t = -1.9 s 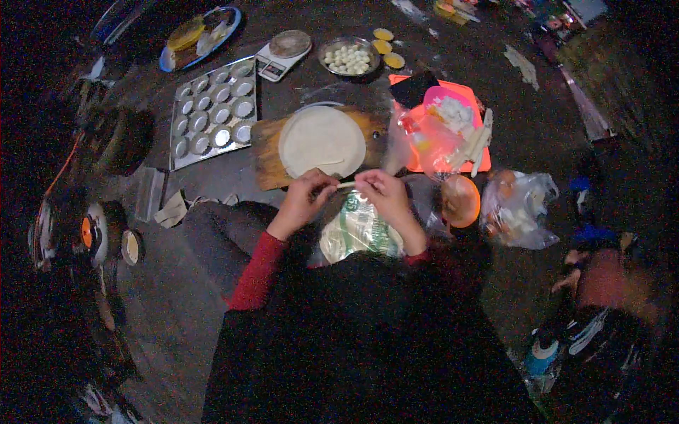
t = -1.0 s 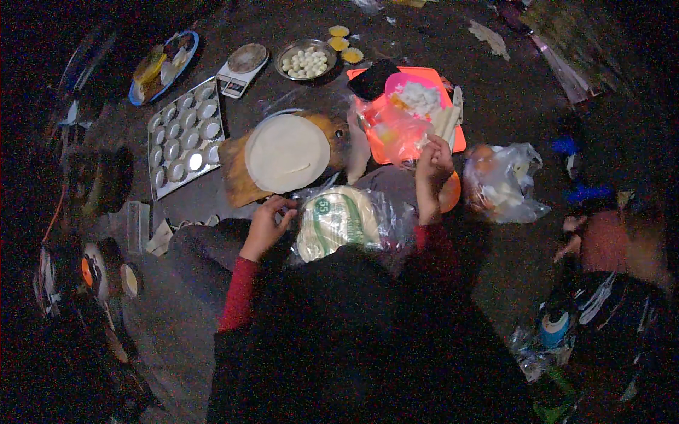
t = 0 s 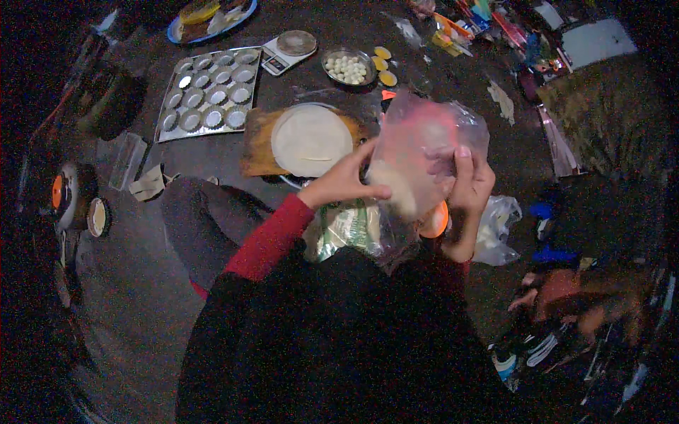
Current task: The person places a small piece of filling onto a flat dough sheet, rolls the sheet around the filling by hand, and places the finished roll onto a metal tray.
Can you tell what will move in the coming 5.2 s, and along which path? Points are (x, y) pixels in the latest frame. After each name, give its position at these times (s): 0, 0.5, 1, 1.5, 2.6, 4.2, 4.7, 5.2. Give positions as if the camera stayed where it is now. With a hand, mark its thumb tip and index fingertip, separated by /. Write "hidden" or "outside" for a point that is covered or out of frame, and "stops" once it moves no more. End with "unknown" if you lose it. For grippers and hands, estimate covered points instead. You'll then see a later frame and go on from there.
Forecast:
clear plastic piping bag of pale filling: (416, 164) (344, 205) (340, 203) (337, 200) (341, 201) (357, 199) stops
left hand: (388, 183)/(387, 147) (340, 204)/(357, 210) (343, 210)/(353, 209) (345, 209)/(355, 209) (349, 212)/(359, 208) (358, 227)/(367, 219) stops
right hand: (456, 146)/(440, 147) (341, 138)/(352, 140) (328, 142)/(335, 143) (323, 137)/(332, 135) (324, 138)/(333, 135) (361, 145)/(364, 144) (349, 145)/(354, 144) (368, 150)/(370, 149)

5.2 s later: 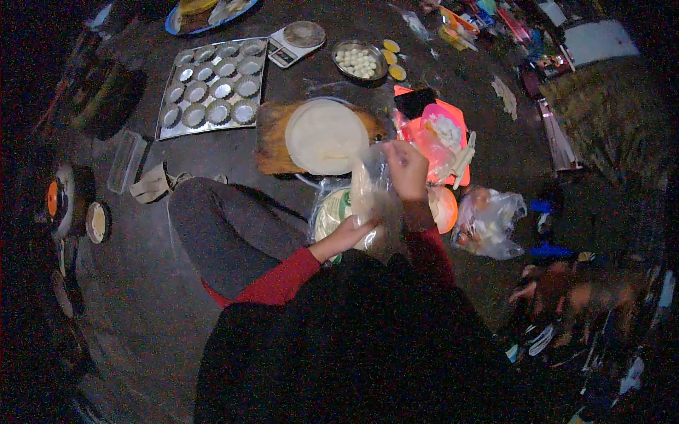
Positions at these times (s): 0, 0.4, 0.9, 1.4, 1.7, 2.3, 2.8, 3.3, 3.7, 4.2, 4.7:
clear plastic piping bag of pale filling: (375, 199) (419, 184) (414, 149) (410, 157) (408, 160) (415, 158) stops
left hand: (377, 222)/(382, 217) (386, 204)/(380, 174) (316, 183)/(318, 171) (318, 171)/(318, 164) (320, 173)/(320, 165) (315, 160)/(314, 155) (312, 152)/(312, 144) (324, 155)/(323, 148) (322, 156)/(321, 149) stops
right hand: (388, 148)/(389, 146) (469, 162)/(466, 159) (438, 132)/(435, 130) (426, 152)/(424, 150) (393, 159)/(401, 145) (351, 154)/(352, 153) (347, 148)/(348, 146) (341, 158)/(339, 151) (340, 160)/(338, 152) (340, 160)/(339, 154) (337, 155)/(337, 151)

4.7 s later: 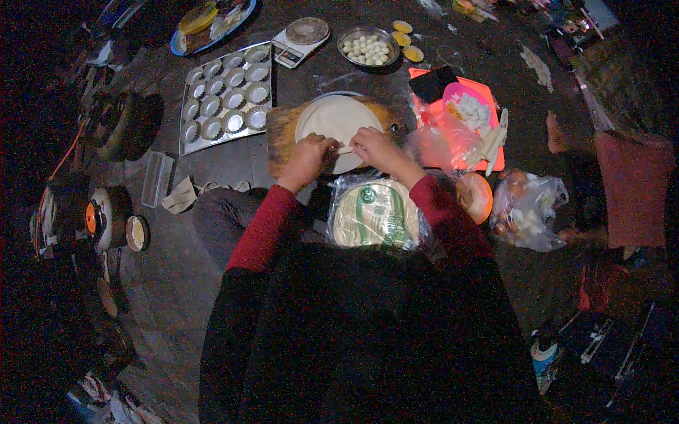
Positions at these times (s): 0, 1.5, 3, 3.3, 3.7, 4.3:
round dough wrapper sheet: (339, 126) (340, 124) (337, 127) (338, 127) (338, 124) (326, 124)
left hand: (335, 151)/(336, 146) (335, 150)/(332, 142) (311, 152)/(301, 151) (313, 149)/(304, 150) (309, 149)/(299, 143) (299, 139)/(293, 139)
right hand: (355, 151)/(356, 146) (355, 146)/(353, 141) (345, 152)/(339, 145) (344, 150)/(340, 144) (344, 149)/(340, 143) (335, 143)/(335, 142)

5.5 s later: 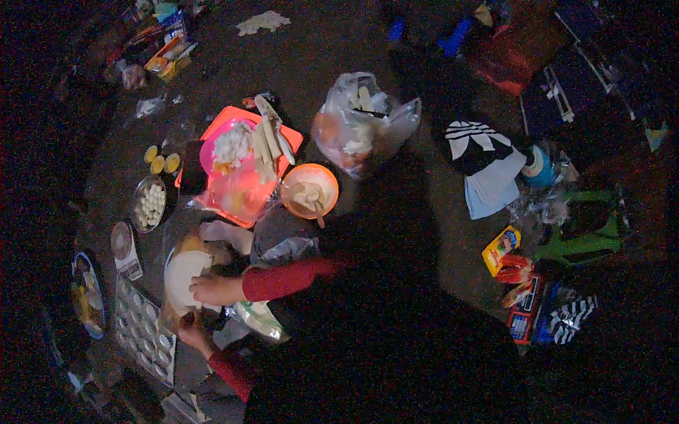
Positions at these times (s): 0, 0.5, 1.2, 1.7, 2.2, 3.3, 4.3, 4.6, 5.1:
round dough wrapper sheet: (187, 277) (192, 270) (195, 266) (194, 273) (197, 264) (199, 263) (202, 259) (205, 253) (212, 240)
left hand: (198, 307)/(194, 309) (200, 303)/(196, 303) (202, 296)/(199, 298) (201, 299)/(199, 301) (212, 294)/(206, 294) (224, 290)/(217, 284) (222, 292)/(214, 281) (221, 287)/(216, 279) (224, 296)/(214, 284)
right hand: (210, 297)/(208, 295) (212, 291)/(211, 289) (215, 289)/(211, 287) (211, 287)/(211, 285) (221, 286)/(216, 286) (224, 279)/(219, 280) (230, 238)/(234, 235) (232, 229)/(235, 221) (231, 236)/(236, 230)

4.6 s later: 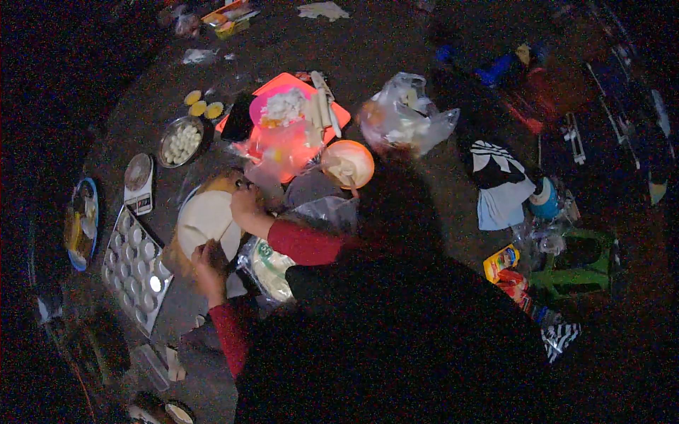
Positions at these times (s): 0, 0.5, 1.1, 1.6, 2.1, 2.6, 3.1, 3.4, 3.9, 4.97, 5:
right hand: (235, 202)/(239, 196) (233, 208)/(238, 204) (231, 211)/(234, 201) (230, 212)/(225, 206) (235, 207)/(238, 199) (231, 210)/(230, 208) (235, 217)/(228, 212) (235, 217)/(228, 214) (232, 220)/(227, 217) (222, 214)/(220, 210) (223, 215)/(221, 211)

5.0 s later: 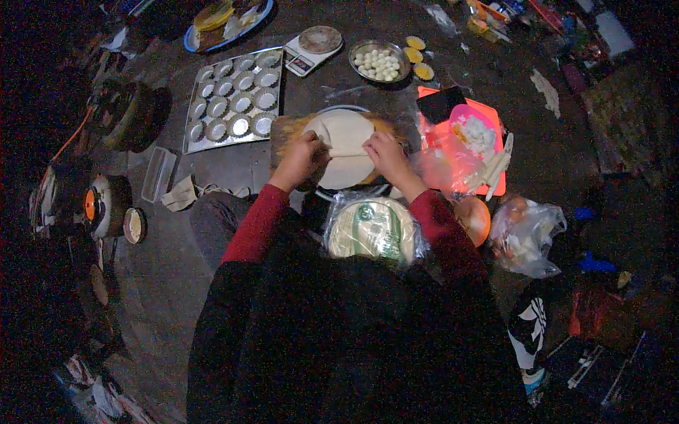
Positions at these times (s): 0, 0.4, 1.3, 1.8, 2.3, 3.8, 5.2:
left hand: (323, 157)/(322, 149) (323, 153)/(322, 148) (322, 147)/(319, 139) (317, 132)/(315, 131) (318, 136)/(319, 126) (348, 160)/(346, 134) (341, 158)/(340, 132)
right hand: (364, 150)/(366, 145) (365, 151)/(367, 145) (368, 146)/(366, 136) (368, 132)/(368, 131) (365, 135)/(363, 129) (364, 149)/(363, 136) (460, 234)/(458, 233)

